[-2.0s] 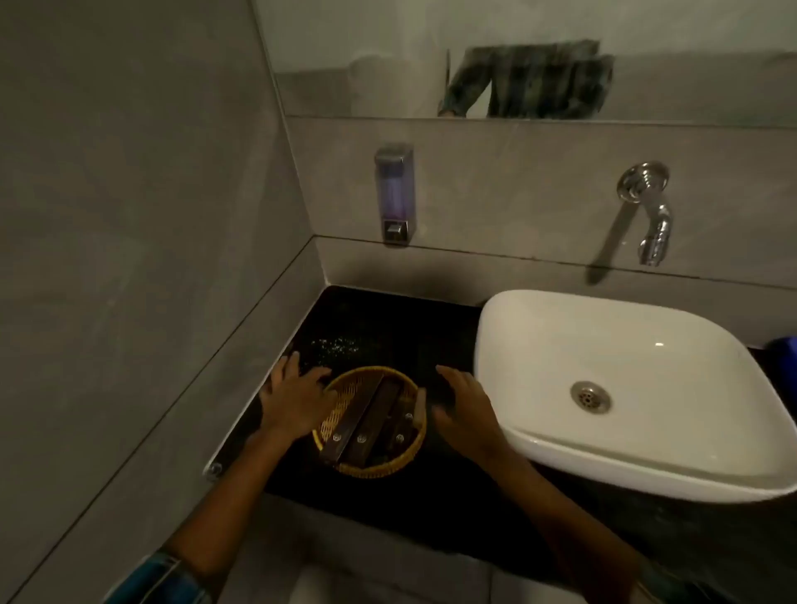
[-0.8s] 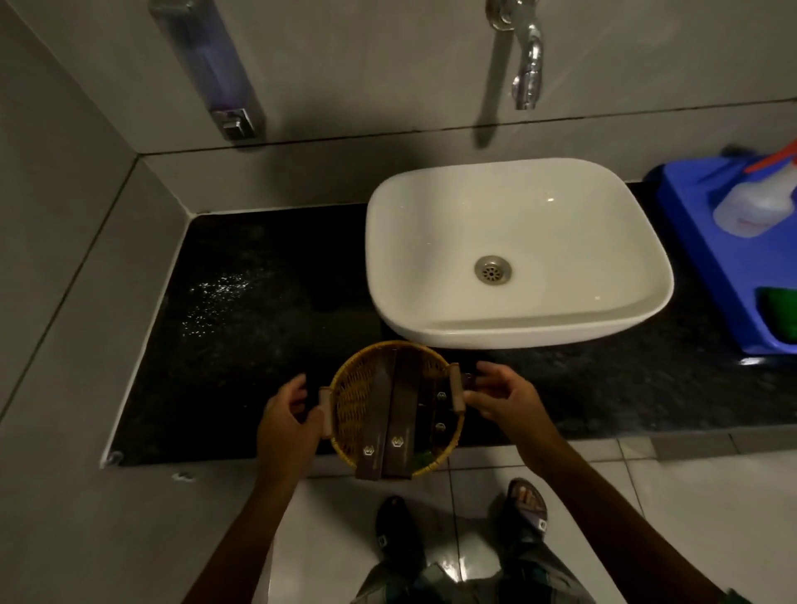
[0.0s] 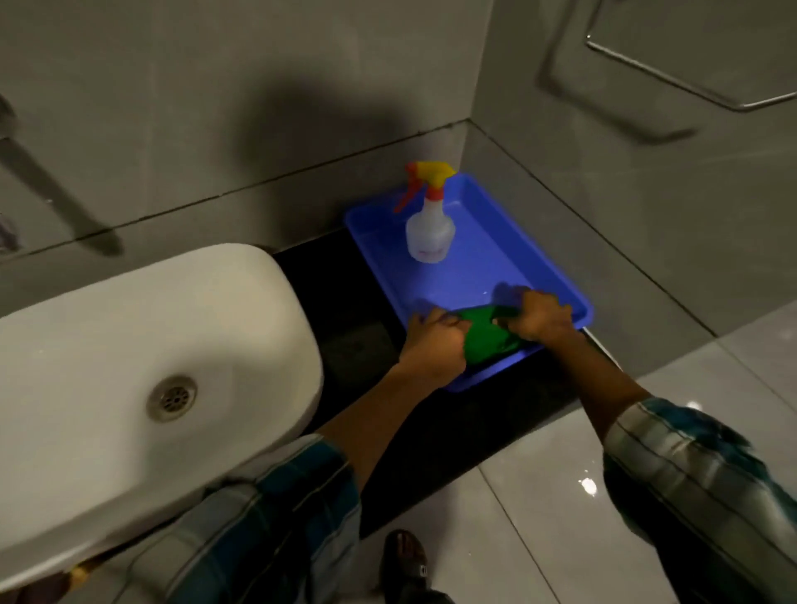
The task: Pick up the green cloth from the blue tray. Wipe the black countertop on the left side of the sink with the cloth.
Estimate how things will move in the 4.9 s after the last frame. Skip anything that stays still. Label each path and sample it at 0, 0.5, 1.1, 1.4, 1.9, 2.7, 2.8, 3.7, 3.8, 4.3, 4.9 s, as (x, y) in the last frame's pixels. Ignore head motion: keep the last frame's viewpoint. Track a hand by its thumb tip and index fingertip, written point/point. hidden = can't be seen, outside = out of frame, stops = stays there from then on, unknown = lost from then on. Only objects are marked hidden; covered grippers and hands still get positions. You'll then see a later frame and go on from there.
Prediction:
folded green cloth: (486, 334) (489, 329) (122, 423) outside outside outside outside outside outside outside outside
left hand: (455, 349)/(464, 325) (458, 348)/(461, 322) outside outside outside outside outside outside outside outside outside
right hand: (495, 321)/(519, 296) (477, 320)/(493, 307) (4, 461)/(41, 413) outside outside outside outside outside outside outside outside

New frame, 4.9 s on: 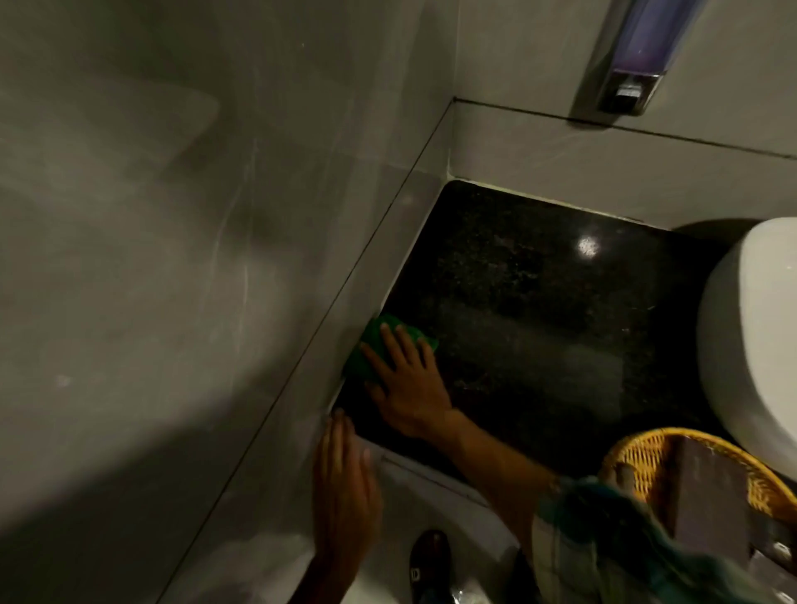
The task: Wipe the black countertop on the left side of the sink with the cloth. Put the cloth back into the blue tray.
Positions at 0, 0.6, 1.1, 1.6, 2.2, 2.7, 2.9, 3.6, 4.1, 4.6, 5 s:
folded green cloth: (389, 349) (426, 393) (540, 403) (617, 333) (506, 233) (638, 311) (527, 351) (516, 437) outside outside outside
left hand: (367, 451)/(352, 423) (372, 473)/(344, 434) (400, 450)/(371, 410) (453, 334)/(431, 301) (446, 332)/(432, 304) (450, 334)/(436, 302) (441, 333)/(427, 307) (488, 429)/(477, 407) outside outside outside
right hand: (367, 390)/(362, 352) (406, 439)/(408, 394) (504, 410)/(537, 383) (577, 316)/(615, 308) (497, 244)/(507, 220) (594, 314)/(635, 304) (483, 375)/(517, 342) (526, 432)/(538, 391) outside outside outside

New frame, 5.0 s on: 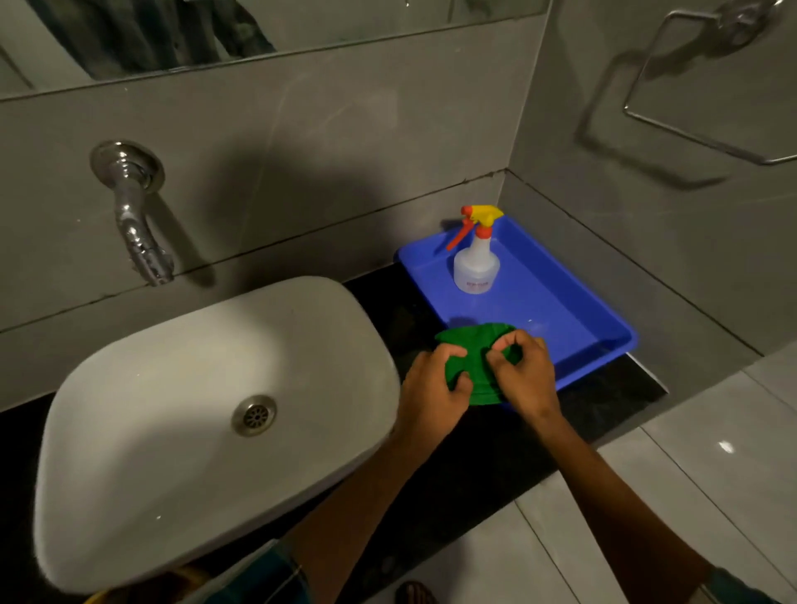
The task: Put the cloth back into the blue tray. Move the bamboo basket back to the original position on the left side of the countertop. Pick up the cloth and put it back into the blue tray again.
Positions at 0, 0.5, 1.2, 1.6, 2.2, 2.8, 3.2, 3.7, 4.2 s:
round bamboo basket with toiletries: (147, 588) (147, 588) (147, 588) outside outside outside outside outside hidden
folded green cloth: (478, 361) (6, 504) outside outside outside outside outside (146, 379) (517, 336)
left hand: (458, 381)/(457, 355) outside outside outside outside outside outside (96, 367)/(69, 340) (513, 356)/(512, 344)
right hand: (485, 359)/(489, 352) (20, 526)/(14, 494) outside outside outside outside/(28, 490) outside (174, 366)/(215, 320) (533, 332)/(526, 325)

